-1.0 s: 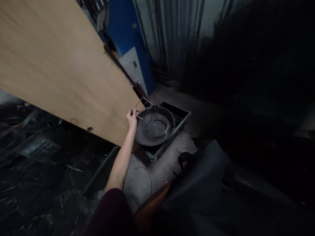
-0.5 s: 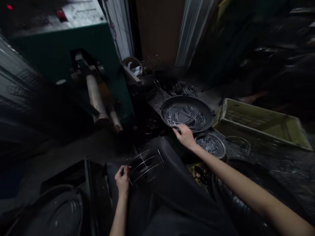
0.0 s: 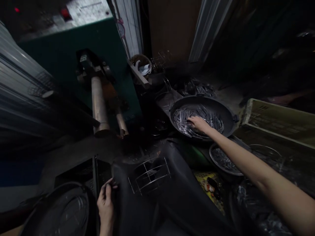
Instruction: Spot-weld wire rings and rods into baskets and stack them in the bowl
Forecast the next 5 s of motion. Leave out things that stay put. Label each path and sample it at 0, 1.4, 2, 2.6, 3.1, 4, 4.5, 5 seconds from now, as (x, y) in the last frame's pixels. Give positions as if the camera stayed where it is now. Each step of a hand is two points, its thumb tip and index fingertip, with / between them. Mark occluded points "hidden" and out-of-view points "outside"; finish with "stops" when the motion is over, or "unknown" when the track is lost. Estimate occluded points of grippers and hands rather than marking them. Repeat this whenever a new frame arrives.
round wire basket frame: (149, 176) (149, 176) (149, 176) (153, 172) (137, 155) (129, 150) stops
U-shaped wire rod: hidden hidden (169, 138) (143, 148) (130, 136) (127, 139) (129, 134) (130, 130)
left hand: (109, 184)/(111, 179) (104, 187)/(106, 182) (166, 156)/(170, 150) (141, 181)/(127, 168) (126, 161)/(106, 151) (121, 154)/(102, 144) unknown
right hand: (189, 124)/(187, 123) (186, 118)/(186, 120) (163, 108)/(167, 117) (132, 147)/(134, 147) (120, 131)/(121, 131) (116, 130)/(122, 128) (117, 126)/(118, 127) (183, 117)/(182, 116)

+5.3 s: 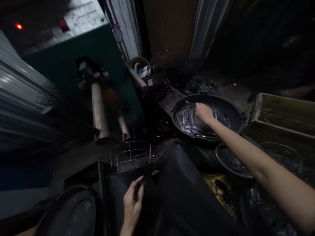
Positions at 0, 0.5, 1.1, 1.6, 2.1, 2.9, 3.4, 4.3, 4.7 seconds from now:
round wire basket frame: (130, 156) (130, 156) (134, 156) (131, 156) (132, 154) (135, 153) (169, 201) (161, 195) (162, 191)
U-shaped wire rod: (134, 134) (134, 134) (126, 140) (122, 135) (123, 137) (139, 141) (152, 144) (141, 158) (145, 157)
U-shaped wire rod: (190, 105) (161, 131) (126, 142) (122, 147) (125, 146) (132, 130) (146, 142) (144, 165) (145, 155)
left hand: (142, 186)/(142, 178) (162, 164)/(160, 152) (120, 159)/(103, 152) unknown
right hand: (196, 109)/(195, 108) (157, 132)/(162, 131) (119, 133)/(126, 131) (115, 135)/(123, 133) (117, 134)/(122, 131) (129, 118)/(127, 119) (161, 151)/(158, 150) (143, 150)/(137, 148) (145, 146)/(139, 144)

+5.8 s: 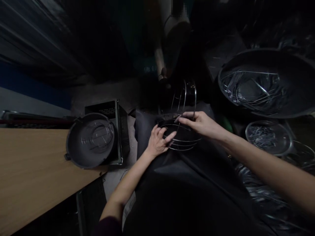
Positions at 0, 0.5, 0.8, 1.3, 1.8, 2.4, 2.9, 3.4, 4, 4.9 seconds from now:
round wire basket frame: (181, 136) (182, 129) (181, 116) (171, 95) (169, 91) (169, 94) (165, 94) (167, 94) (175, 101) (189, 173)
U-shaped wire rod: (185, 97) (185, 87) (183, 78) hidden hidden hidden hidden hidden (195, 56) (151, 141)
U-shaped wire rod: (195, 98) (192, 87) (190, 79) (184, 57) (185, 53) (185, 48) hidden hidden (201, 56) (212, 138)
left hand: (170, 143)/(174, 134) (167, 133)/(174, 116) (170, 119)/(169, 99) (162, 100)/(160, 86) (159, 94)/(157, 80) (156, 93)/(153, 79) (153, 95)/(147, 82) (151, 94)/(146, 82) (160, 116)/(159, 96) (167, 112)/(172, 106)
right hand: (179, 118)/(179, 121) (178, 99)/(179, 99) (175, 90)/(178, 90) (169, 63)/(174, 67) (164, 61)/(172, 63) (176, 47)/(179, 57) (161, 56)/(170, 59) (158, 59)/(165, 60) (181, 66)/(181, 74) (194, 112)/(183, 104)

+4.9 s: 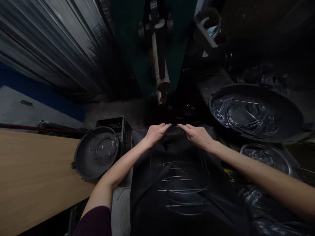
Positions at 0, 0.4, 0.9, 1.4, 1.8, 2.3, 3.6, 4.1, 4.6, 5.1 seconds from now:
round wire basket frame: (183, 188) (183, 184) (176, 171) (175, 167) (173, 166) (172, 164) (156, 137) (160, 120) (155, 123) (148, 123)
U-shaped wire rod: (151, 154) (150, 151) (142, 139) (141, 136) (141, 135) (140, 136) (158, 95) (178, 105) (173, 105) (163, 107)
U-shaped wire rod: (203, 156) (201, 152) (201, 139) (199, 136) (199, 136) (197, 136) (187, 106) (181, 110) (176, 110) (167, 111)
left hand: (165, 130)/(170, 125) (167, 125)/(169, 123) (158, 109)/(158, 109) (155, 108)/(158, 106) (156, 107)/(156, 107) (156, 107)/(155, 107) (137, 132)/(142, 134) (147, 118)/(151, 120) (143, 119)/(147, 120) (135, 120)/(140, 120)
right hand: (187, 131)/(179, 124) (182, 125)/(172, 118) (179, 109)/(170, 104) (177, 107)/(170, 103) (173, 107)/(171, 104) (170, 105)/(172, 106) (253, 147)/(249, 144) (251, 160)/(252, 162) (267, 148)/(267, 148) (170, 108)/(173, 111)

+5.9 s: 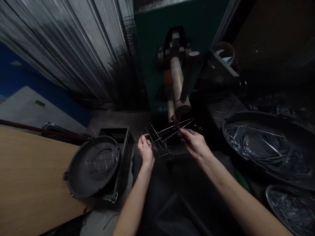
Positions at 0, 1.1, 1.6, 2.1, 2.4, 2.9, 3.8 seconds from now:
round wire basket frame: (157, 141) (156, 146) (157, 156) (166, 158) (166, 150) (160, 145) (153, 139)
U-shaped wire rod: (175, 127) (171, 132) (161, 129) (177, 133) (183, 137) (178, 131) (175, 128)
U-shaped wire rod: (177, 132) (178, 136) (188, 140) (178, 137) (186, 143) (181, 136) (177, 134)
short metal rod: (178, 127) (167, 139) hidden hidden hidden hidden hidden
short metal rod: hidden hidden hidden hidden hidden (240, 164) (180, 128)
left hand: (143, 134)/(148, 135) (146, 140)/(151, 141) (130, 151)/(140, 152) (151, 146)/(150, 148) (153, 142)/(155, 145) (146, 139)/(149, 142) (141, 133)/(145, 135)
right hand: (179, 129)/(182, 130) (167, 144)/(163, 141) (170, 167)/(166, 167) (289, 203)/(286, 200) (290, 211)/(290, 216) (244, 164)/(245, 165) (179, 131)/(182, 132)

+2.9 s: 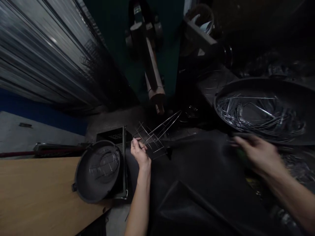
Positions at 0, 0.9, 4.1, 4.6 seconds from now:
round wire basket frame: (150, 140) (143, 135) hidden hidden
short metal rod: (231, 139) (165, 119) hidden hidden
left hand: (134, 138)/(139, 140) (128, 133)/(135, 134) unknown
right hand: (235, 139)/(237, 139) (164, 122)/(168, 122) unknown

